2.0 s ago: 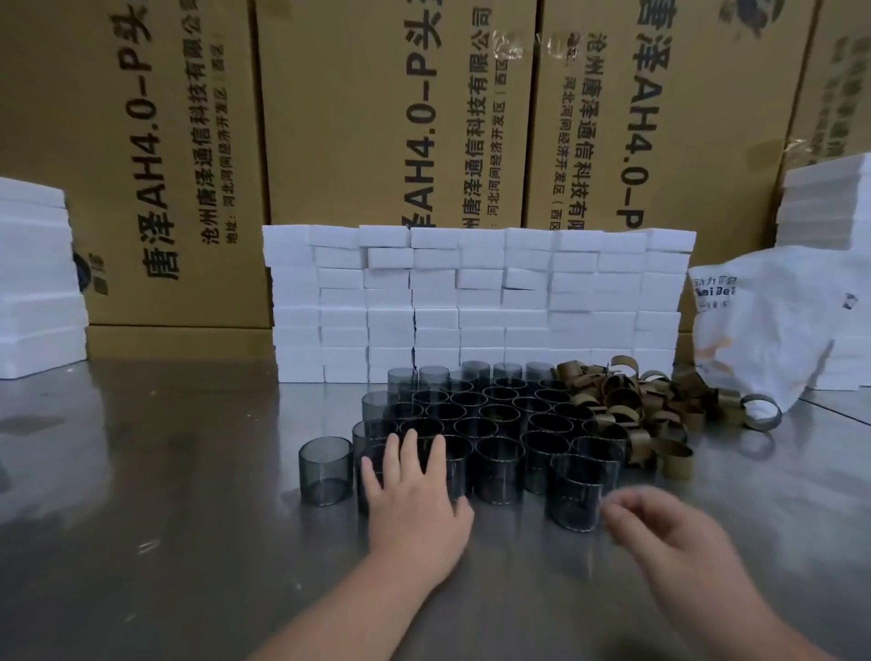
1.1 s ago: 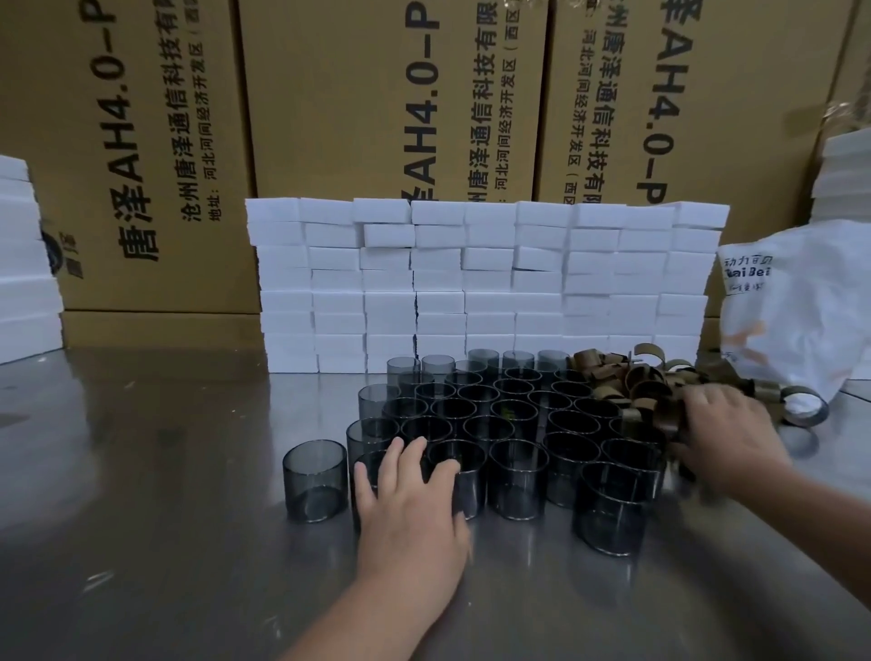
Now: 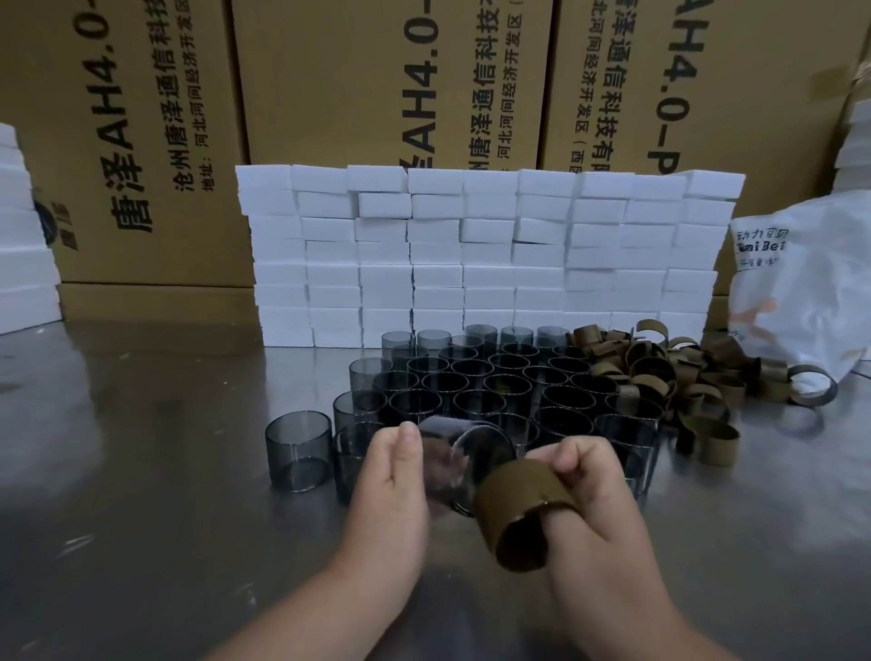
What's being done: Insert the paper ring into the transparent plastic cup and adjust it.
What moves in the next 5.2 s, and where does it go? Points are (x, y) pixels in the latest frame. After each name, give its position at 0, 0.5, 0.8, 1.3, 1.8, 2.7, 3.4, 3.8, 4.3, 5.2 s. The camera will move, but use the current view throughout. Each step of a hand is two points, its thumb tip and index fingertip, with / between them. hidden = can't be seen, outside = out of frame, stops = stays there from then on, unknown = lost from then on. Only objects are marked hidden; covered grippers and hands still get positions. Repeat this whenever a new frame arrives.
smoky transparent plastic cup: (463, 465) (471, 451) (481, 441) (485, 445) (467, 447) (456, 442) (472, 453) (452, 453) (460, 447) (464, 444)
brown paper ring: (524, 512) (501, 518) (516, 496) (510, 475) (464, 461) (457, 441) (474, 451) (455, 457) (463, 450) (465, 442)
left hand: (412, 425)/(452, 433) (421, 429)/(449, 440) (443, 410)/(452, 396) (483, 486)/(466, 399) (429, 453)/(432, 394) (413, 425)/(420, 402) (457, 445)/(423, 394) (423, 430)/(415, 399) (432, 426)/(436, 404) (432, 421)/(446, 427)
right hand: (537, 519)/(538, 482) (502, 471)/(518, 409) (504, 471)/(492, 418) (502, 463)/(482, 424) (476, 489)/(488, 427) (465, 437)/(459, 436) (481, 445)/(466, 453) (451, 469)/(456, 434) (459, 480)/(445, 456) (471, 475)/(455, 453)

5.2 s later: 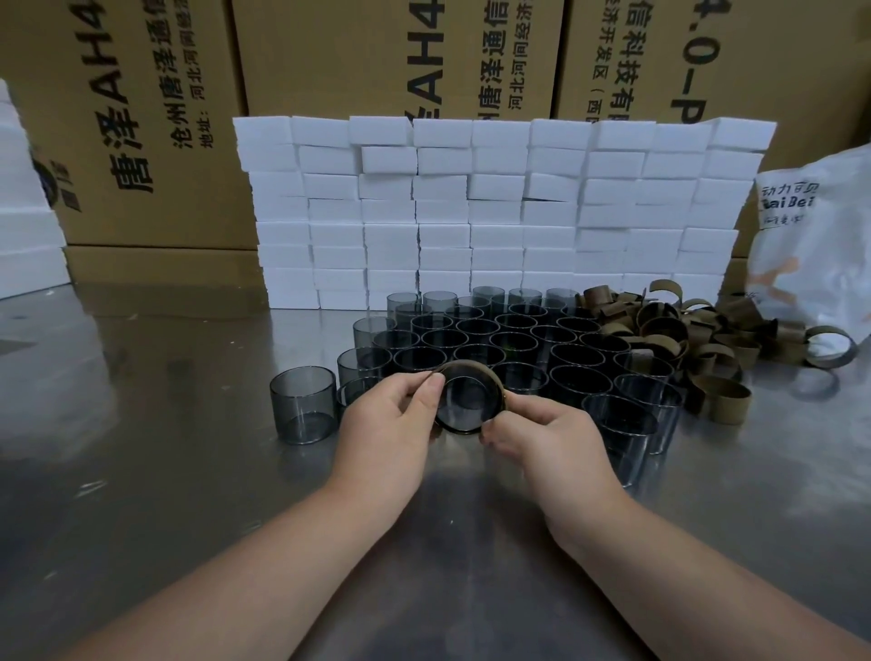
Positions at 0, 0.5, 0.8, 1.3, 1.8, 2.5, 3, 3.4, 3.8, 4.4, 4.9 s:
smoky transparent plastic cup: (467, 397) (468, 396) (467, 403) (467, 400) (458, 412) (459, 424) (456, 430) (456, 432) (459, 436) stops
brown paper ring: (468, 393) (469, 392) (468, 398) (468, 394) (458, 396) (459, 413) stops
left hand: (435, 373)/(449, 379) (436, 369)/(448, 383) (434, 368)/(438, 394) (413, 361)/(448, 351) (416, 369)/(455, 380) (429, 390)/(453, 383) (423, 381)/(444, 402) (429, 380)/(444, 407) stops
right hand: (473, 424)/(457, 403) (479, 430)/(459, 416) (476, 427)/(474, 416) (480, 411)/(484, 388) (496, 384)/(478, 381) (475, 398)/(486, 369) (482, 396)/(468, 379) (479, 396)/(441, 412) (480, 397)/(445, 411) (482, 393)/(448, 403) (486, 397)/(450, 402)

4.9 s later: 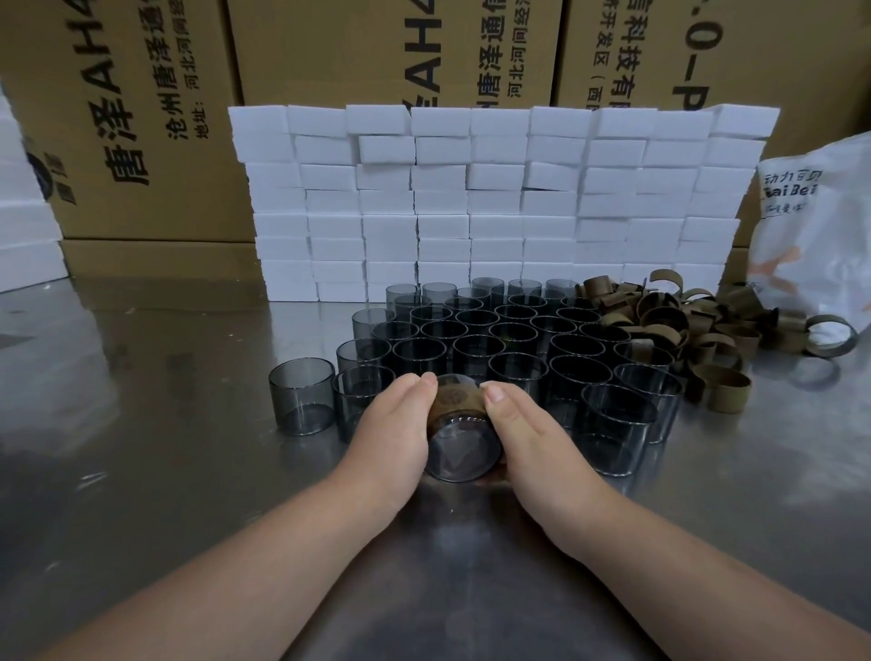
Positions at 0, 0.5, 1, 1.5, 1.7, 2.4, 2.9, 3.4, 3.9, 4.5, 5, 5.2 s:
smoky transparent plastic cup: (460, 428) (468, 419) (471, 426) (470, 430) (469, 431) (470, 431) (472, 427) (463, 417) (456, 396) stops
brown paper ring: (459, 402) (467, 406) (471, 415) (471, 416) (471, 417) (470, 418) (476, 432) (468, 434) (456, 417) (456, 408) stops
smoky transparent plastic cup: (362, 403) (362, 403) (362, 403) (362, 403) (362, 403) (362, 403) (362, 403) (362, 403) (362, 403) (376, 388) (380, 378) (381, 361)
left hand: (430, 368)/(445, 403) (433, 370)/(473, 365) (463, 391)/(470, 392) (461, 388)/(461, 404) (460, 387)/(459, 405) (457, 386)/(458, 403) (475, 402)/(472, 400) (457, 407)/(439, 417) (460, 413)/(461, 401) (406, 407)/(391, 372) (407, 387)/(395, 381) (399, 369)/(392, 378)
right hand: (485, 386)/(450, 392) (478, 386)/(462, 360) (479, 386)/(476, 402) (478, 385)/(474, 410) (479, 385)/(475, 410) (478, 385)/(471, 412) (487, 392)/(465, 363) (483, 399)/(474, 392) (461, 416)/(448, 394) (498, 367)/(488, 364) (713, 399)/(721, 346) (684, 390)/(687, 348)

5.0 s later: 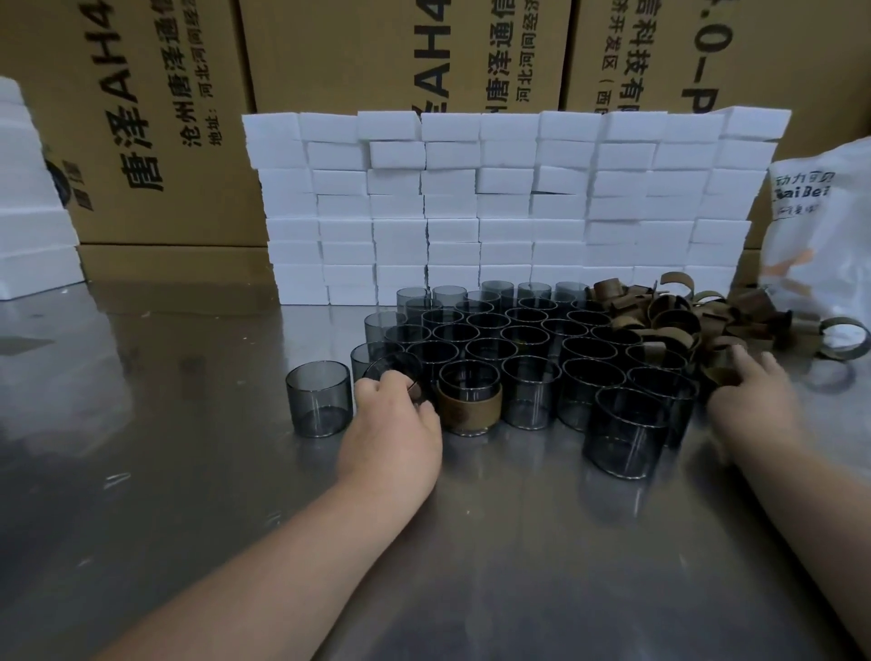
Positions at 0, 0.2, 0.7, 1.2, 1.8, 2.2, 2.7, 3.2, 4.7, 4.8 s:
smoky transparent plastic cup: (396, 382) (398, 365) (453, 369) (440, 374) (464, 393) (485, 374) (498, 375) (491, 377) (487, 392) (487, 392)
brown paper ring: (729, 382) (726, 376) (736, 349) (544, 341) (496, 431) (518, 408) (516, 401) (496, 398) (494, 390) (494, 390)
left hand: (421, 390)/(409, 384) (414, 372)/(407, 381) (448, 373)/(445, 381) (428, 358)/(427, 373) (415, 354)/(458, 371) (476, 383)/(466, 336) (520, 435)/(475, 325) (462, 411)/(460, 332) (459, 365)/(475, 343) (459, 364)/(475, 344)
right hand: (726, 403)/(734, 349) (697, 393)/(699, 351) (747, 352)/(730, 339) (541, 309)/(518, 331) (499, 400)/(487, 348) (513, 397)/(497, 355) (513, 392)/(502, 357) (495, 426)/(502, 367) (493, 395)/(491, 389) (494, 394)/(492, 389)

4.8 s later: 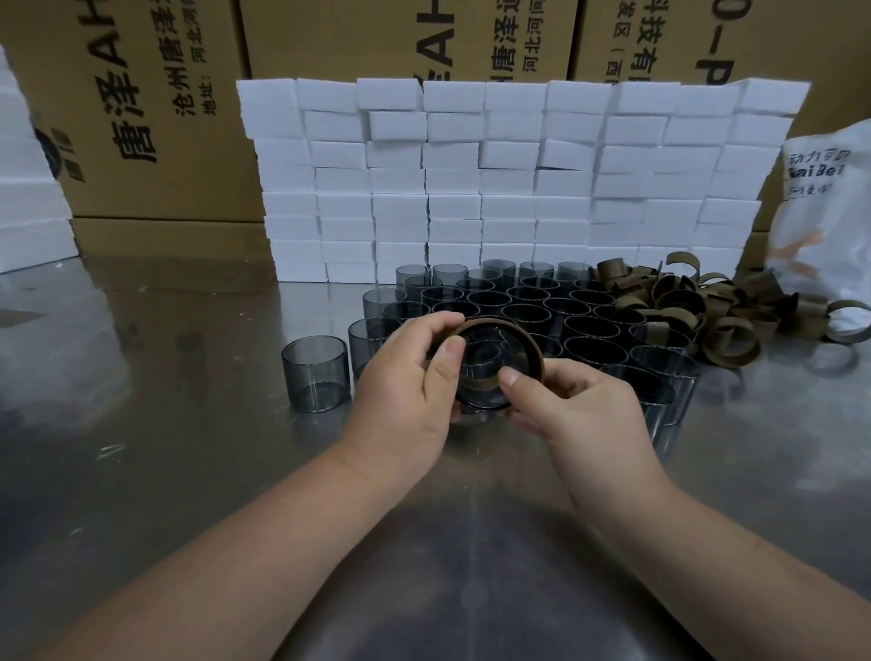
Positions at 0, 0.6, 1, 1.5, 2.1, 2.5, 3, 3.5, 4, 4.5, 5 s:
smoky transparent plastic cup: (487, 363) (490, 362) (486, 366) (480, 368) (482, 371) (480, 373) (481, 380) (473, 389) stops
brown paper ring: (494, 363) (496, 358) (490, 357) (482, 358) (482, 350) (480, 350) (481, 384) (474, 396) stops
left hand: (459, 336)/(475, 316) (466, 329)/(470, 309) (442, 341)/(486, 354) (438, 343)/(473, 341) (441, 333)/(471, 331) (454, 366)/(474, 338) (480, 374)/(484, 336) (479, 372)/(458, 376) (481, 372)/(450, 384) (482, 365)/(444, 386) (482, 363)/(442, 387)
right hand: (495, 367)/(492, 362) (497, 366)/(502, 358) (488, 359)/(502, 335) (520, 358)/(471, 353) (520, 358)/(472, 347) (517, 376)/(483, 331) (494, 393)/(506, 308) (480, 405)/(474, 330) (494, 405)/(475, 342) (490, 401)/(472, 348) (491, 393)/(474, 346)

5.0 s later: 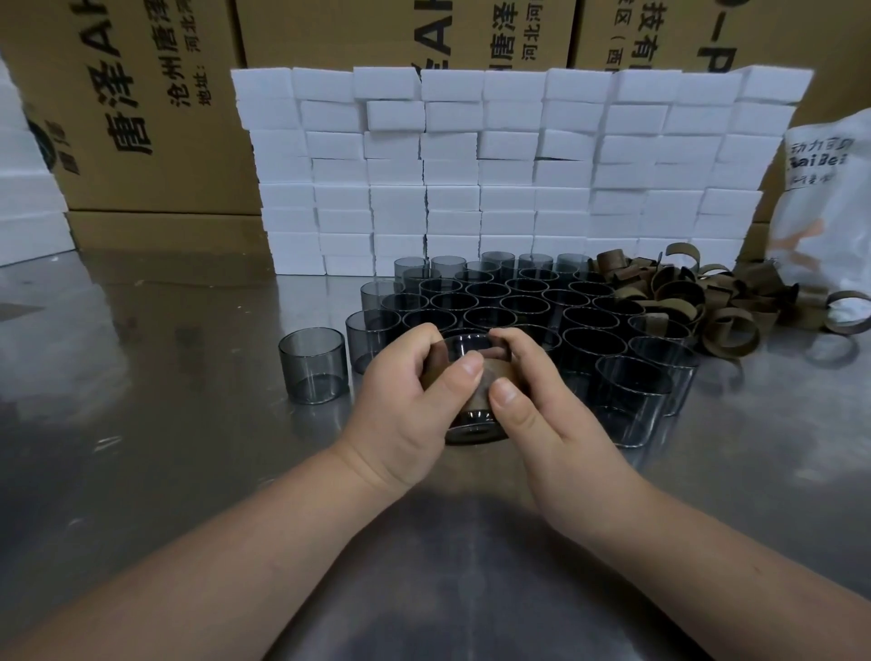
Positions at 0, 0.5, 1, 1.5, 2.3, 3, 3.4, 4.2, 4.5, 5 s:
smoky transparent plastic cup: (472, 386) (486, 399) (484, 406) (485, 407) (484, 404) (490, 401) (488, 409) (480, 421) stops
brown paper ring: (476, 386) (490, 394) (488, 401) (489, 400) (489, 401) (494, 397) (492, 401) (484, 412) stops
left hand: (480, 353)/(439, 378) (479, 356)/(457, 386) (478, 363)/(459, 390) (478, 365)/(459, 392) (477, 369)/(459, 392) (462, 351)/(488, 363) (466, 356)/(479, 386) (453, 352)/(451, 393) (457, 353)/(451, 398) (457, 351)/(460, 400)
right hand: (488, 383)/(470, 334) (488, 411)/(494, 381) (480, 419)/(487, 396) (480, 421)/(488, 397) (482, 409)/(483, 390) (462, 408)/(482, 380) (456, 412)/(476, 391) (446, 428)/(483, 409) (446, 430)/(480, 411) (447, 429)/(472, 409)

